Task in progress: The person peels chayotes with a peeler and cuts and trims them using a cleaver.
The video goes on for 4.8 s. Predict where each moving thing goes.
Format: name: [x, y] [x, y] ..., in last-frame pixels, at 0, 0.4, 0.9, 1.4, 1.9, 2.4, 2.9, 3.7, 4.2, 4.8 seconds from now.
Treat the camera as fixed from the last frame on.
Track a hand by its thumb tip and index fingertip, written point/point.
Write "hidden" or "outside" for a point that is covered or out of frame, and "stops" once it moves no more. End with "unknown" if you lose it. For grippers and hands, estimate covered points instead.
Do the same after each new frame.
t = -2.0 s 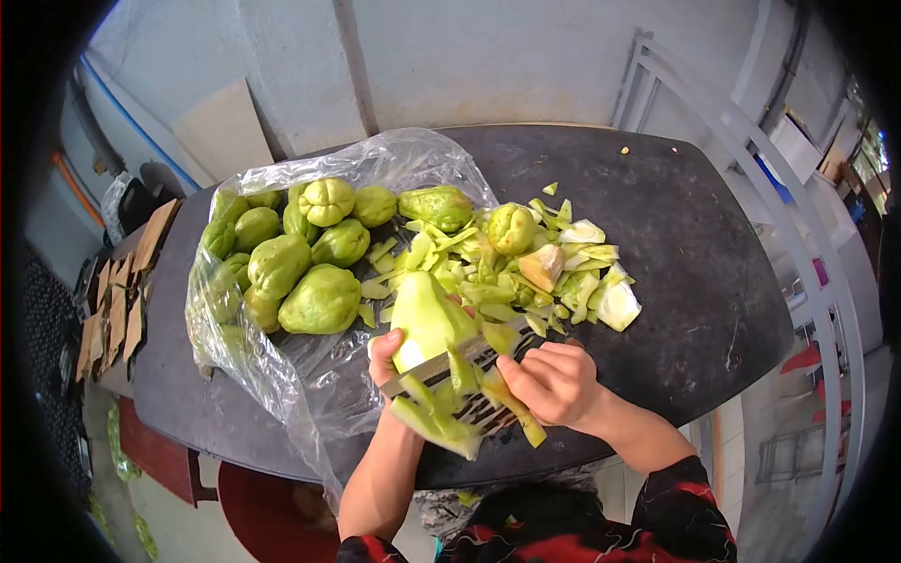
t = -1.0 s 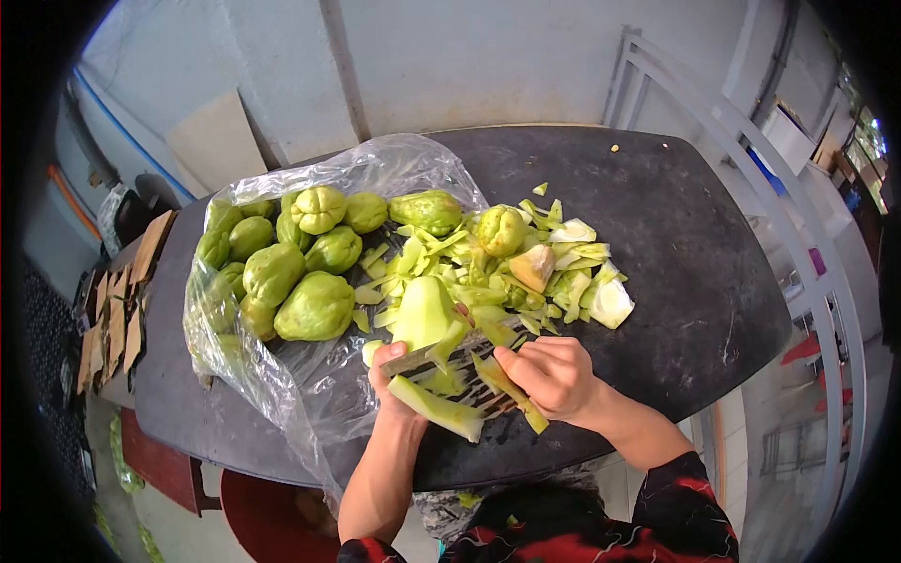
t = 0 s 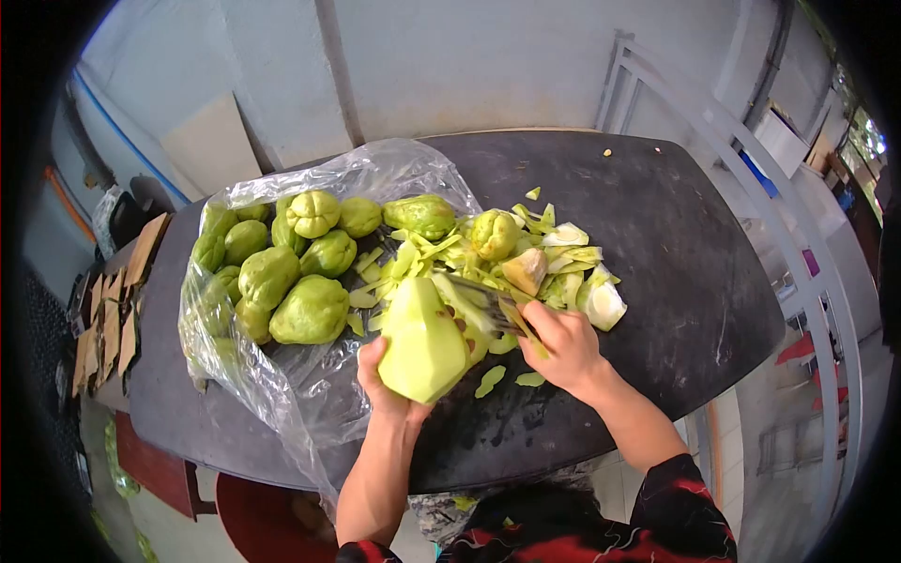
cleaver with striped blade and wooden handle: [490, 310] [458, 387] [478, 353] [477, 352] [499, 300] [460, 385] [479, 350] [484, 315] [473, 332] [447, 404]
left hand: [375, 337]/[422, 295] [379, 325]/[419, 300] [383, 331]/[421, 296] [377, 338]/[422, 303] [384, 329]/[430, 299] [382, 322]/[431, 304] [379, 330]/[414, 296] [403, 340]/[444, 307] [365, 322]/[408, 298] [373, 321]/[424, 297]
right hand: [520, 333]/[524, 315] [498, 372]/[490, 358] [514, 348]/[511, 338] [515, 346]/[510, 335] [532, 315]/[534, 306] [500, 367]/[490, 355] [517, 348]/[510, 335] [518, 324]/[512, 314] [511, 340]/[509, 322] [491, 377]/[482, 368]

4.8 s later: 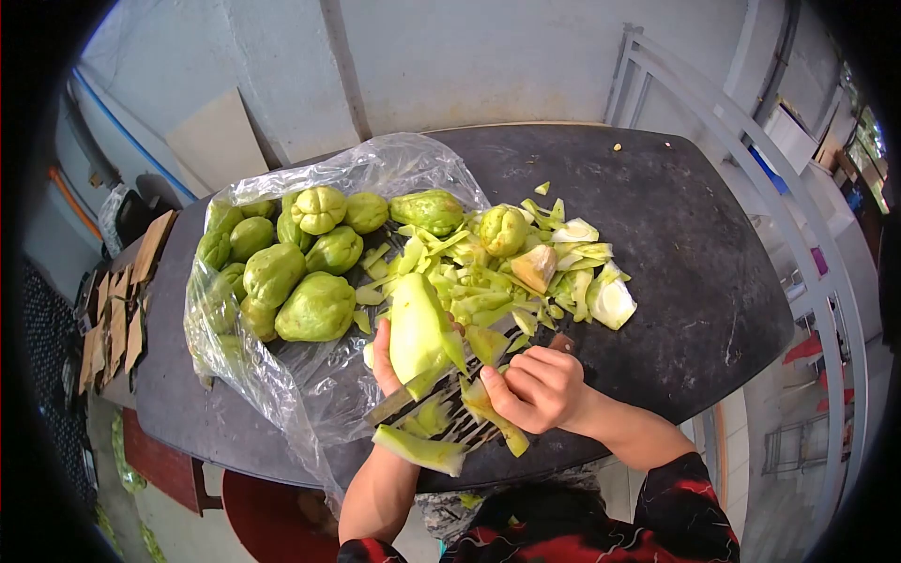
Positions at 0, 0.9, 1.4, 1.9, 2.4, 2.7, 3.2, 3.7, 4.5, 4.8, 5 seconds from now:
cleaver with striped blade and wooden handle: [453, 405] [471, 383] [481, 350] [450, 396] [462, 377] [475, 356] [476, 351] [503, 296] [553, 272] [576, 270] [580, 265]
left hand: [379, 320]/[431, 295] [381, 326]/[432, 296] [364, 317]/[413, 293] [372, 315]/[435, 307] [368, 318]/[416, 294] [366, 324]/[413, 290] [367, 329]/[415, 287] [373, 319]/[430, 294] [378, 310]/[410, 292] [379, 313]/[407, 293] [372, 313]/[397, 290]
right hand: [498, 378]/[489, 369] [513, 368]/[503, 351] [514, 350]/[510, 331] [495, 373]/[486, 363] [507, 359]/[501, 344] [512, 356]/[504, 337] [522, 351]/[510, 333] [531, 321]/[533, 305] [556, 290]/[565, 299] [587, 267]/[600, 280] [594, 253]/[603, 269]

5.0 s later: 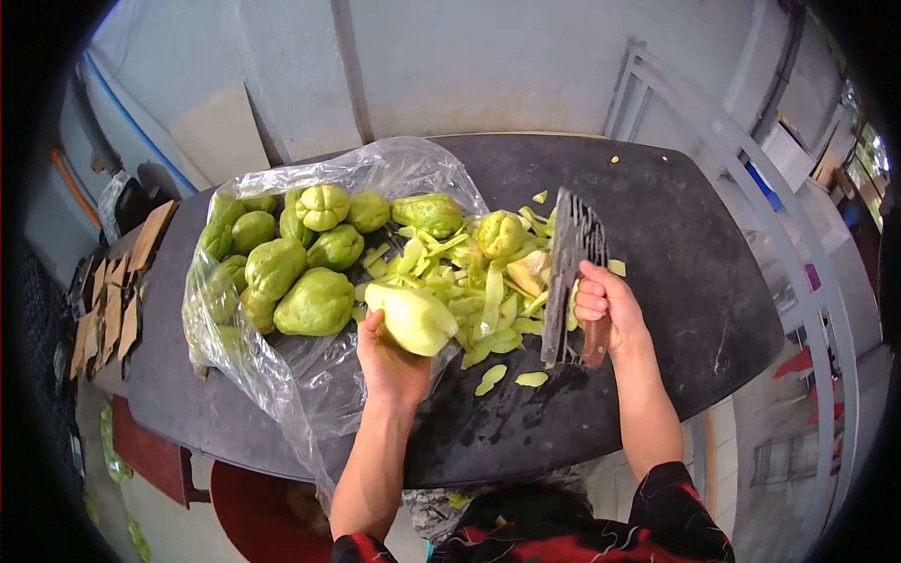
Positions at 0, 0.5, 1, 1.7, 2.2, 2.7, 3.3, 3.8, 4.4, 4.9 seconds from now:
cleaver with striped blade and wooden handle: [574, 270] [587, 267] [530, 331] [663, 243] [618, 251] [434, 385] [460, 345] [476, 335] stops
peeled chayote: [414, 318] [414, 273] [425, 307] [419, 308] [412, 305] [413, 306] [428, 307] [424, 315] [431, 317] [432, 318]
left hand: [373, 308]/[397, 287] [374, 255]/[402, 240] [388, 276]/[420, 274] [383, 281]/[411, 274] [372, 282]/[401, 270] [374, 276]/[411, 268] [382, 275]/[414, 269] [389, 276]/[408, 275] stops
right hand: [588, 259]/[596, 274] [599, 260]/[606, 279] [553, 329]/[561, 311] [636, 268]/[628, 280] [590, 287]/[595, 293] [474, 390]/[469, 375] [481, 371]/[483, 360] [479, 365]/[489, 360] stops

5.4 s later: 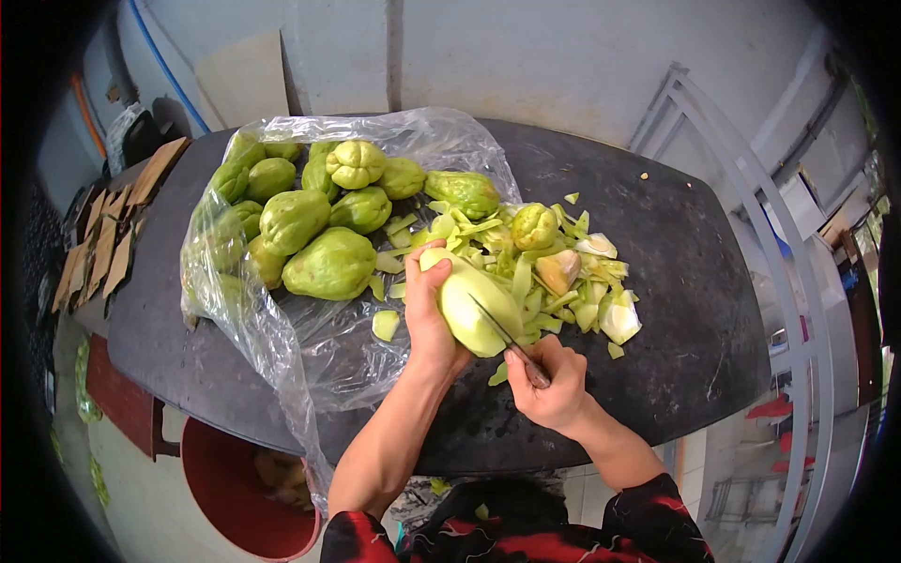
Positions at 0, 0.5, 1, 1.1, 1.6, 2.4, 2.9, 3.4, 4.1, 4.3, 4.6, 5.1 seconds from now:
cleaver with striped blade and wooden handle: [504, 335] [508, 326] [562, 300] [579, 288] [563, 289] [539, 292] [532, 291] [540, 284] [520, 357] [509, 362] [507, 362] [512, 378]
peeled chayote: [476, 305] [486, 309] [496, 313] [509, 303] [504, 305] [509, 321] [509, 326] [520, 317] [526, 310] [527, 310] [530, 306] [517, 321]
left hand: [439, 259]/[442, 240] [445, 264]/[456, 253] [492, 324]/[496, 275] [494, 308]/[501, 272] [500, 303]/[494, 266] [512, 308]/[503, 277] [511, 347]/[515, 299] [516, 333]/[513, 289] [518, 320]/[515, 283] stops
right hand: [505, 354]/[521, 360] [511, 354]/[527, 357] [526, 371]/[539, 342] [519, 359]/[534, 322] [514, 359]/[532, 314] [503, 387]/[521, 315] [510, 371]/[524, 310] [547, 349]/[541, 329] [547, 350]/[536, 319] [539, 358]/[529, 318] [537, 352]/[529, 320] [539, 362]/[519, 334]

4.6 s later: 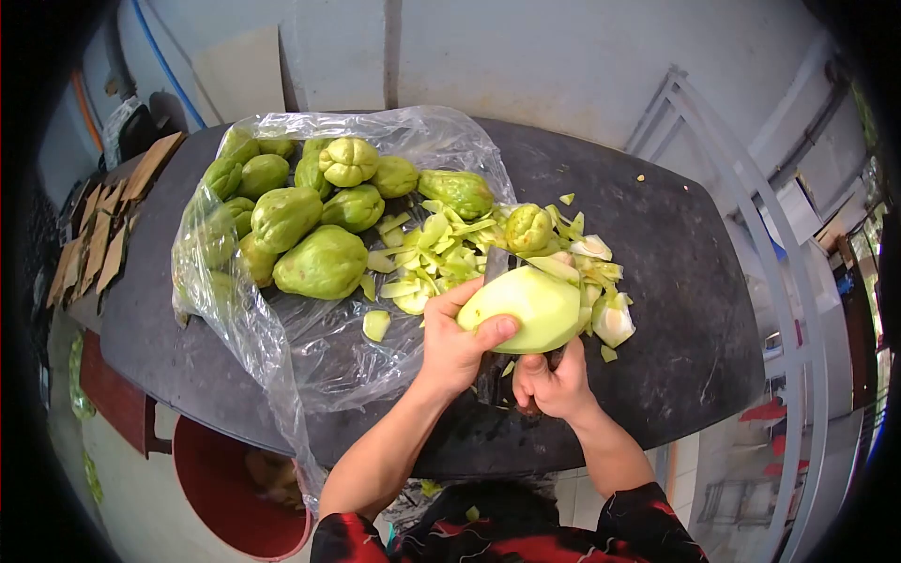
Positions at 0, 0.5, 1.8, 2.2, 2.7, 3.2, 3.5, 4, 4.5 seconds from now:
cleaver with striped blade and wooden handle: [498, 366] [503, 382] [530, 325] [571, 287] [528, 319] [514, 334] stops
peeled chayote: [522, 310] [508, 325] [461, 280] [458, 265] [453, 280] [436, 272] [433, 272] [445, 278] [458, 286]
peeled chayote half: hidden hidden [546, 281] [486, 354] stops
left hand: [514, 324]/[513, 294] [509, 325]/[512, 288] [408, 258]/[457, 242] [374, 253]/[434, 235] [411, 271]/[447, 249] [388, 259]/[431, 238] [384, 263]/[423, 238] [397, 273]/[436, 249] [417, 261]/[462, 252]
right hand: [529, 356]/[521, 323] [530, 366]/[511, 337] [567, 292]/[546, 316] [578, 283]/[577, 295] [552, 319]/[549, 335] [536, 333]/[538, 350] stops

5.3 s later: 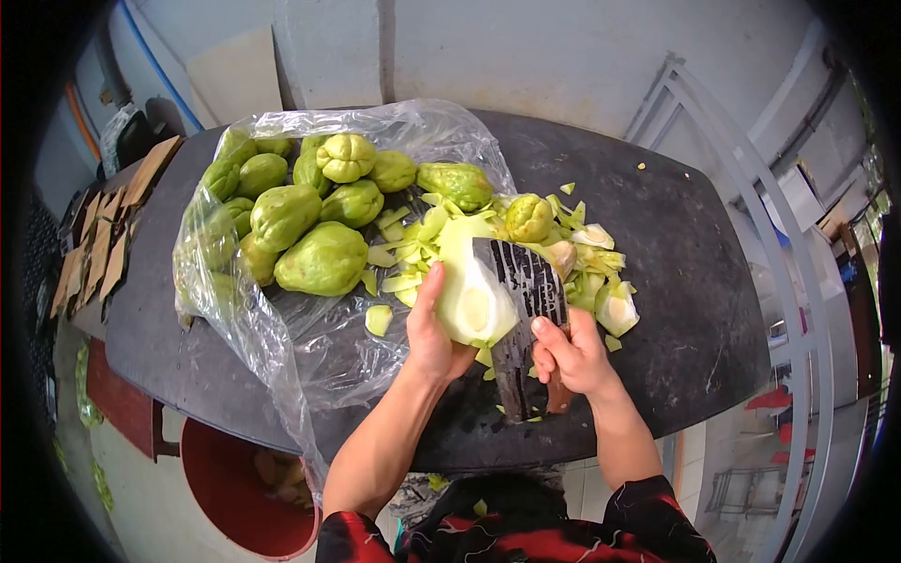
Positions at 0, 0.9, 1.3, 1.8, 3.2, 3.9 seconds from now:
cleaver with striped blade and wooden handle: [524, 312] [554, 298] [459, 320] [443, 335] [450, 310] [500, 282]
peeled chayote: [472, 284] [468, 270] [410, 241] [392, 258] [440, 260] [453, 260]
left hand: [431, 264]/[471, 255] [421, 238]/[478, 230] [348, 243]/[391, 196] [333, 270]/[366, 213] [380, 262]/[431, 218] [450, 252]/[452, 213]
right hand: [535, 322]/[535, 337] [570, 304]/[573, 309] [497, 357]/[498, 342] [476, 364]/[476, 350] [480, 350]/[485, 329] [521, 317]/[530, 309]

